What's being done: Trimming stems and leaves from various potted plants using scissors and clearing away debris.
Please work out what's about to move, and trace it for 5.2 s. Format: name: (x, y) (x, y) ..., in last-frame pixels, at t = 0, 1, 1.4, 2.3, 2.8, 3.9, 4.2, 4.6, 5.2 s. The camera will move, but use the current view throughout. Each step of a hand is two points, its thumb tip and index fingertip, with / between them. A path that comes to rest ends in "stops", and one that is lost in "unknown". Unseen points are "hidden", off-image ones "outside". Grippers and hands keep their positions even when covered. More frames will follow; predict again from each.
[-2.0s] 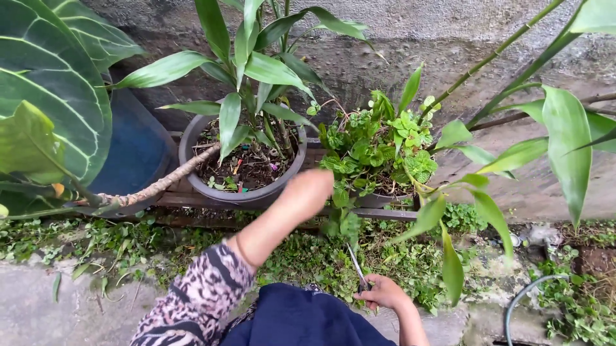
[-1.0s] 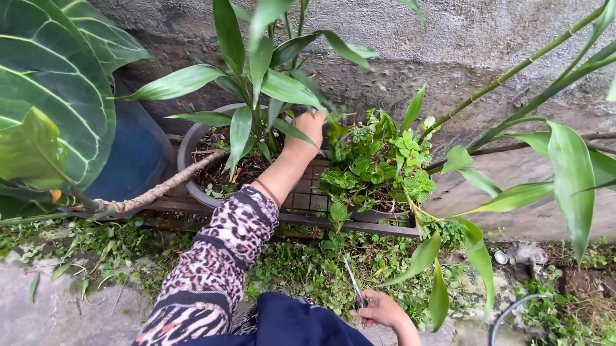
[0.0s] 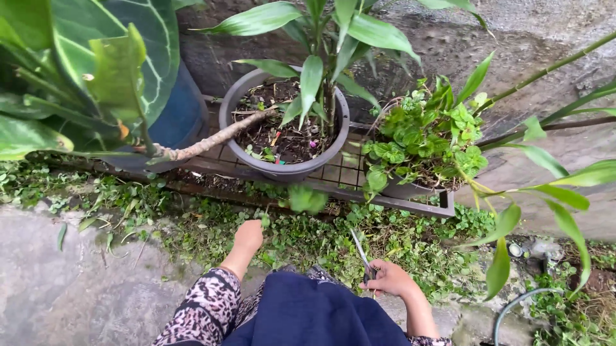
metal scissors with black handles: (365, 261) (338, 283) (316, 259) (255, 244) (220, 235) (89, 129) (84, 117) (67, 110) (12, 95)
left hand: (256, 232)/(262, 234) (265, 253)/(272, 226) (280, 238)/(292, 243) (212, 278)/(220, 266) (98, 335)/(108, 320) (52, 98)/(21, 89) (52, 90)/(44, 90) (21, 69)/(18, 69) (20, 85)/(8, 83)
right hand: (361, 286)/(363, 276) (329, 308)/(334, 299) (312, 283)/(320, 268) unknown

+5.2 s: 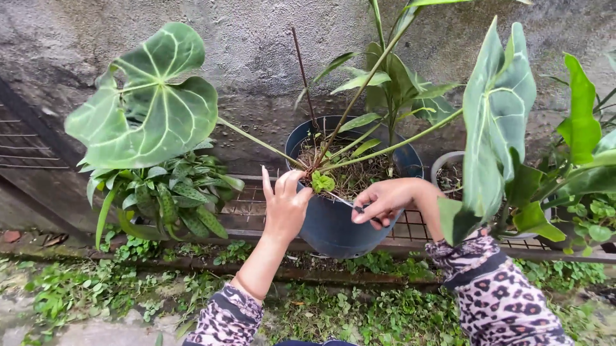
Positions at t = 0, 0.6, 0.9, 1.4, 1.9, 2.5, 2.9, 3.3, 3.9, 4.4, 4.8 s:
metal scissors with black handles: (348, 203) (344, 200) (353, 201) (346, 197) (359, 202) (419, 194) (431, 193) (424, 202) (403, 221) (409, 217) (407, 234)
thin weed stem with small leaves: hidden hidden hidden hidden hidden (355, 202) (355, 202) (359, 199) (368, 196) (417, 182) (393, 163)
left hand: (311, 194)/(308, 193) (322, 198)/(316, 201) (324, 197)/(318, 199) (322, 197)/(318, 198) (327, 204)/(322, 209) (356, 233)/(380, 225) (343, 193)/(352, 193) (344, 180)/(345, 185) (354, 183)/(354, 189) (394, 167)/(393, 174) (368, 158)/(368, 162)
right hand: (354, 223)/(358, 222) (350, 214)/(352, 214) (359, 219)/(360, 215) (352, 209)/(356, 210) (369, 221)/(371, 215) (413, 228)/(428, 218) (423, 225)/(431, 214) (421, 235)/(425, 218) (404, 255)/(412, 232) (407, 252)/(413, 225) (396, 264)/(405, 249)

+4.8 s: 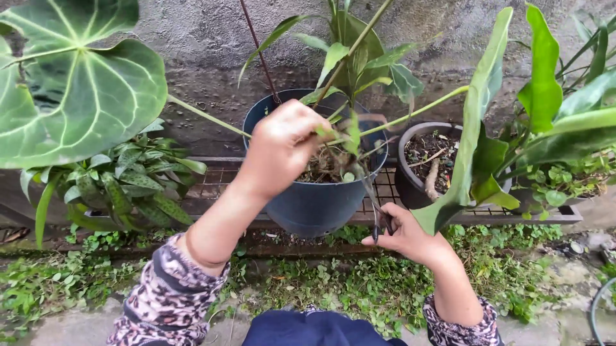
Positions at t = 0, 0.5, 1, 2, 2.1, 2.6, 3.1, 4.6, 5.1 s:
metal scissors with black handles: (376, 209) (386, 271) (420, 329) outside outside (572, 310) (547, 235) (547, 228) (534, 197)
thin weed stem with small leaves: (348, 139) (365, 279) hidden hidden hidden hidden hidden hidden hidden
small trailing green sprig: hidden hidden hidden (556, 196) (556, 196) (556, 196) (539, 204) (556, 173) (569, 174)
left hand: (326, 133)/(326, 138) (340, 254)/(344, 260) (354, 265)/(347, 247) (442, 283)/(433, 280) (464, 273)/(456, 269) (527, 213)/(502, 205) (492, 220)/(497, 230) (508, 188)/(508, 194) (517, 187)/(519, 191)
right hand: (365, 240)/(375, 224) (375, 300)/(386, 290) outside outside outside (559, 325)/(563, 319) (558, 259)/(543, 250) (561, 251)/(551, 244) (535, 194)/(527, 207)

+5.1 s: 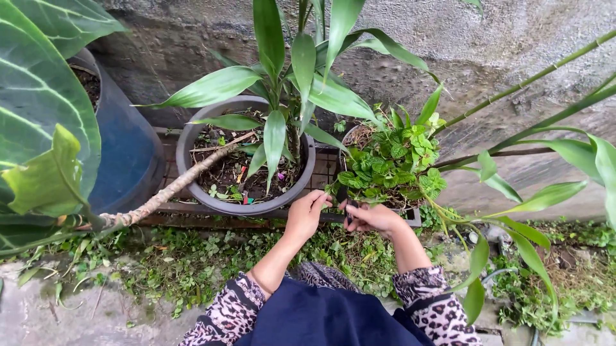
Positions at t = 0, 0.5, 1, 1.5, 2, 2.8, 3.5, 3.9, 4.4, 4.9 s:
metal scissors with black handles: (348, 207) (348, 223) (374, 266) (379, 280) (364, 270) (379, 288) (435, 254) (437, 258) (451, 244) (474, 217)
small trailing green sprig: (335, 193) (332, 236) hidden hidden hidden hidden hidden hidden hidden hidden
left hand: (323, 195)/(331, 199) (317, 242)/(319, 249) (338, 188)/(329, 177) (336, 170)/(338, 167) (318, 256)/(317, 254) (371, 197)/(362, 183) (389, 219)/(346, 203) (409, 247)/(381, 228) (415, 218)/(416, 194) (446, 176)/(470, 163)
right hand: (345, 204)/(344, 216) (346, 250)/(345, 241) (367, 293)/(363, 276) (372, 305)/(370, 294) (358, 297)/(355, 286) (370, 309)/(371, 299) (444, 281)/(435, 270) (444, 284)/(433, 269) (451, 266)/(444, 254) (476, 244)/(470, 222)

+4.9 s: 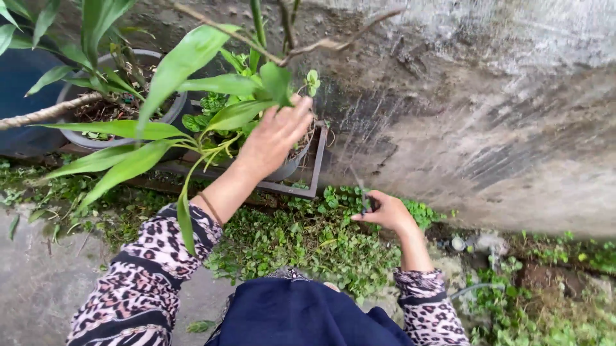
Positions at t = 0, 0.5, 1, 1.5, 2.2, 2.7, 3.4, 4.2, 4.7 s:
metal scissors with black handles: (363, 192) (328, 134) (328, 120) (319, 114) (322, 116) (318, 117) (337, 133) (279, 179) (256, 165)
left hand: (285, 132)/(309, 119) (290, 142)/(292, 126) (279, 194)/(277, 180) (279, 198)/(276, 186) (280, 207)/(278, 193) (278, 214)/(276, 201) (278, 179)/(269, 166) (232, 147)/(215, 136) (225, 148)/(220, 136)
right hand: (355, 220)/(364, 199) (328, 153)/(329, 145) (338, 144)/(336, 123) (334, 134)/(330, 118) (329, 145)/(333, 125) (320, 141)/(317, 118) (348, 159)/(349, 143) (284, 192)/(285, 195) (238, 161)/(253, 172)

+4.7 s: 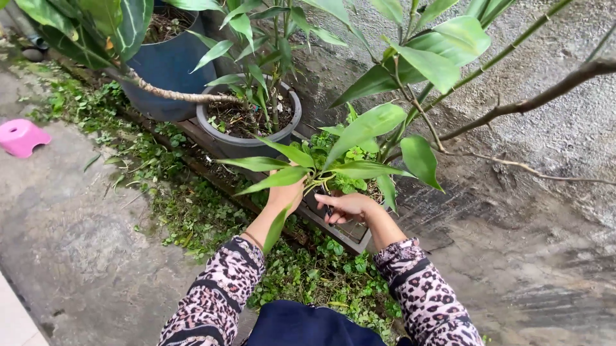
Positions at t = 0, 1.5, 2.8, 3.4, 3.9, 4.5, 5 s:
metal scissors with black handles: (327, 205) (306, 208) (313, 247) (325, 272) (332, 274) (377, 307) outside
green cutting with rounded leaves: hidden (297, 153) (271, 237) hidden hidden hidden hidden
left hand: (300, 178)/(301, 166) (301, 155)/(300, 149) (276, 250)/(270, 233) (319, 162)/(319, 160) (290, 240)/(294, 219) (338, 220)/(345, 214) (342, 261)/(346, 250)
right hand: (316, 195)/(320, 209) (306, 200)/(304, 208) (295, 265)/(309, 264) (306, 289)/(316, 286) (312, 289)/(323, 285) (354, 317)/(367, 315) outside

